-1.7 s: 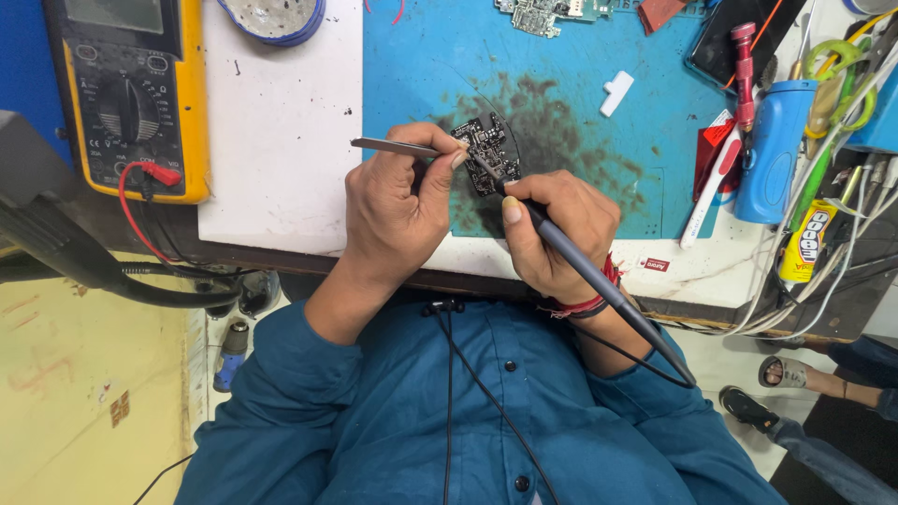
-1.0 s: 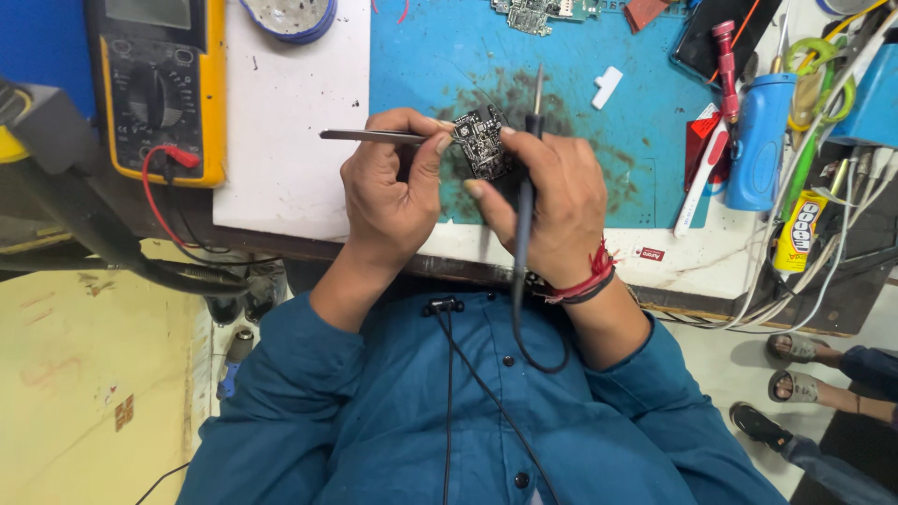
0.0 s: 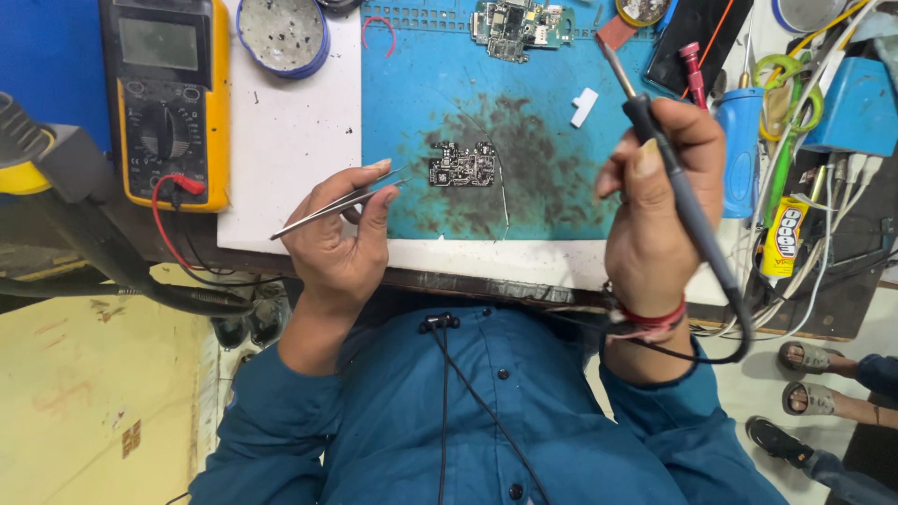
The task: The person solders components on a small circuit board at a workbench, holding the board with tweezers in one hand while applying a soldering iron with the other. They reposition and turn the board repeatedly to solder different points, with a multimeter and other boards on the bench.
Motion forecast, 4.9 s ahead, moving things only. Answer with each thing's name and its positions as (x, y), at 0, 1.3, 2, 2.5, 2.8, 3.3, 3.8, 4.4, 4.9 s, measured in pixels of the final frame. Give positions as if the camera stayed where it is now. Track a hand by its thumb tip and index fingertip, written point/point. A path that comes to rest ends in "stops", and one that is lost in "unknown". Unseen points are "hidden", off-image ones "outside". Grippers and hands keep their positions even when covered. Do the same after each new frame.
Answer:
metal tweezers: (337, 206) (395, 167) (404, 167) (404, 168) (404, 168) (404, 168) (402, 168) stops
grey soldering iron: (676, 180) (571, 222) (561, 227) stops
left hand: (392, 186)/(375, 165) (448, 168)/(441, 161) (450, 169)/(442, 164) (453, 170)/(443, 167) (452, 169)/(442, 166) (452, 169)/(442, 166) (451, 169)/(442, 164) stops
right hand: (646, 161)/(652, 123) (518, 187)/(524, 193) (510, 196)/(519, 199) stops

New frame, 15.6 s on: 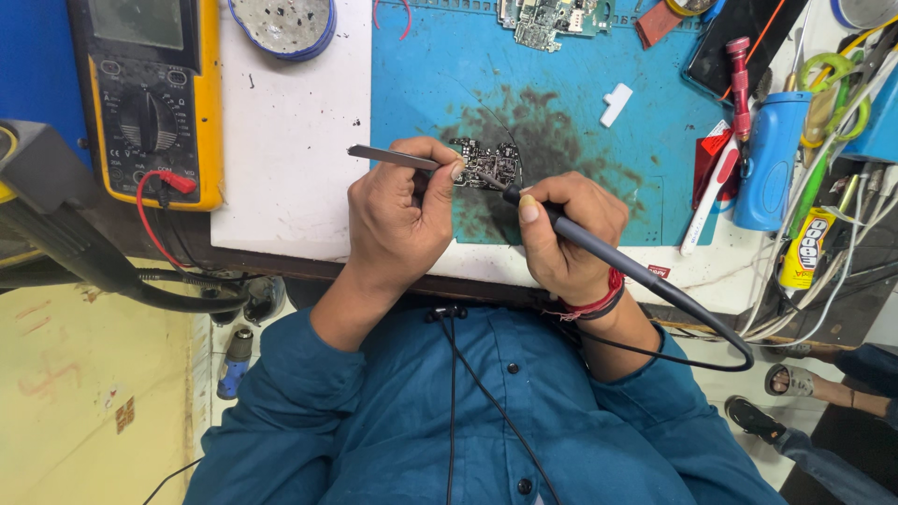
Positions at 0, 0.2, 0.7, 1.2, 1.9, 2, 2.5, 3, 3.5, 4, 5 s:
grey soldering iron: (574, 233) (574, 231) (572, 230) (574, 231) (574, 234) (574, 234) (574, 236) (579, 234) (527, 216) (552, 213) (576, 232)
right hand: (525, 195)/(534, 201) (528, 194)/(534, 199) (525, 193)/(533, 196) (527, 193)/(535, 199) (526, 194)/(536, 202) (527, 195)/(534, 203) (527, 197)/(535, 203) (529, 194)/(535, 188) (488, 191)/(507, 153) (513, 194)/(551, 151) (529, 197)/(533, 195)

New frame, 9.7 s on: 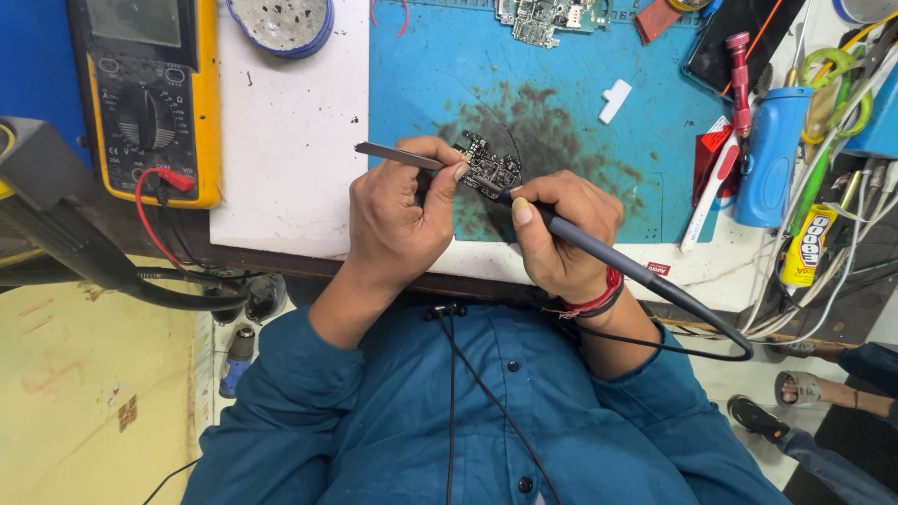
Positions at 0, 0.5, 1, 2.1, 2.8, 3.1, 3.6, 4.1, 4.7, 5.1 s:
grey soldering iron: (568, 231) (568, 234) (568, 234) (556, 232) (562, 236) (560, 244) stops
right hand: (520, 198)/(522, 198) (519, 198)/(523, 199) (519, 198)/(522, 199) (518, 192)/(520, 175) (520, 195)/(543, 174) (513, 207)/(519, 202) stops

